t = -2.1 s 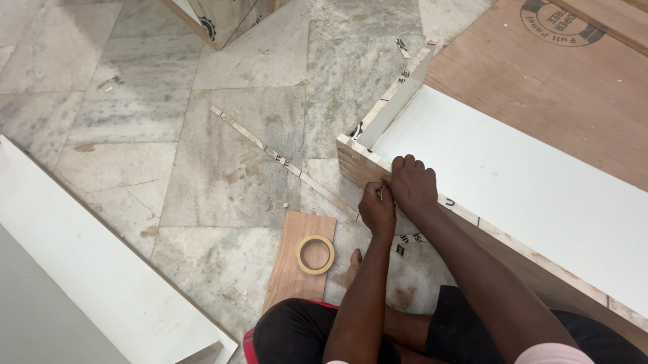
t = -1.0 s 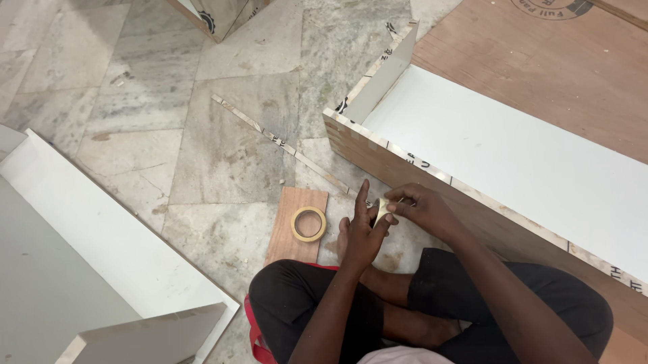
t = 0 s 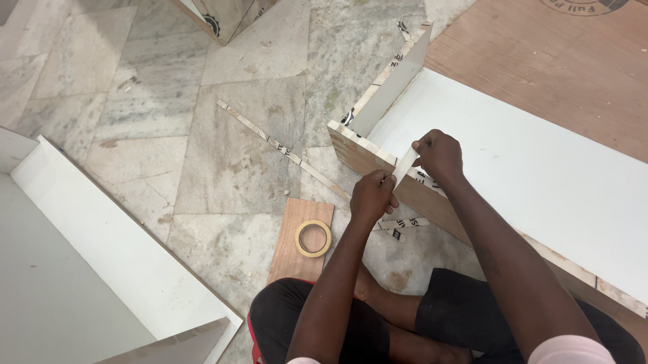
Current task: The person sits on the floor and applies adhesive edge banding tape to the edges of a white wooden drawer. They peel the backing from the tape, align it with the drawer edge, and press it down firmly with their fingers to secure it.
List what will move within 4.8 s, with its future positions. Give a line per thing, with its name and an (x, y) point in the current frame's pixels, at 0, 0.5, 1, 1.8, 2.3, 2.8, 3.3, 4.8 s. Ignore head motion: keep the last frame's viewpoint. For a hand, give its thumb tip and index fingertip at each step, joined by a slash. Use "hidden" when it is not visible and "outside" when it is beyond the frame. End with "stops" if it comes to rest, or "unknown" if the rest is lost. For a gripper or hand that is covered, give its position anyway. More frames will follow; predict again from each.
cream masking tape roll: (389, 188) (386, 188) (386, 188) (391, 187) (393, 185) (396, 186) (393, 185) (481, 236)
left hand: (394, 177)/(397, 181) (391, 177)/(394, 185) (391, 176)/(394, 181) (397, 176)/(399, 184) (398, 175)/(400, 180) (398, 176)/(401, 181) (396, 179)/(396, 178) (497, 239)/(493, 197)
right hand: (415, 144)/(420, 149) (416, 146)/(421, 151) (417, 146)/(421, 153) (403, 167)/(408, 178) (411, 150)/(415, 158) (399, 174)/(417, 172) (397, 173)/(411, 166) outside

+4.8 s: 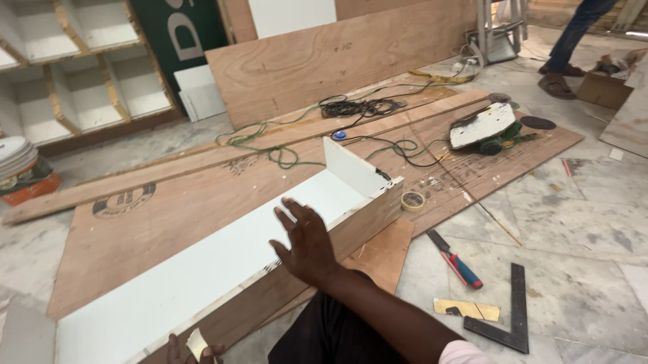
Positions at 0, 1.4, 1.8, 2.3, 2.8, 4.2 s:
cream masking tape roll: (196, 345) (249, 286) (255, 288) (259, 293) (254, 295) hidden
left hand: (202, 333)/(171, 321) (238, 290)/(226, 275) (269, 293)/(234, 273) (270, 271)/(238, 252) (264, 273)/(235, 255) (247, 275)/(227, 260)
right hand: (273, 242)/(279, 210) (256, 299)/(256, 261) (308, 245)/(306, 219) (319, 258)/(315, 245) stops

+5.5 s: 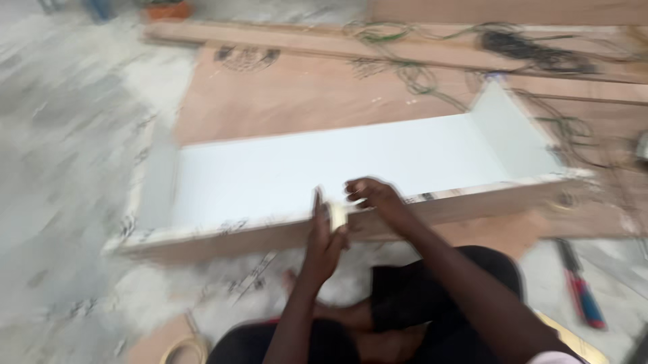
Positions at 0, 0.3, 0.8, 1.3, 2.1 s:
cream masking tape roll: (337, 216) (315, 220) (296, 234) (257, 241) (234, 249)
left hand: (343, 230)/(317, 195) (319, 236)/(291, 192) (298, 244)/(277, 210) (262, 246)/(234, 222) (231, 240)/(237, 239)
right hand: (360, 186)/(348, 186) (312, 197)/(310, 202) (293, 206)/(299, 212) (254, 222)/(260, 217) (231, 208)/(230, 204)

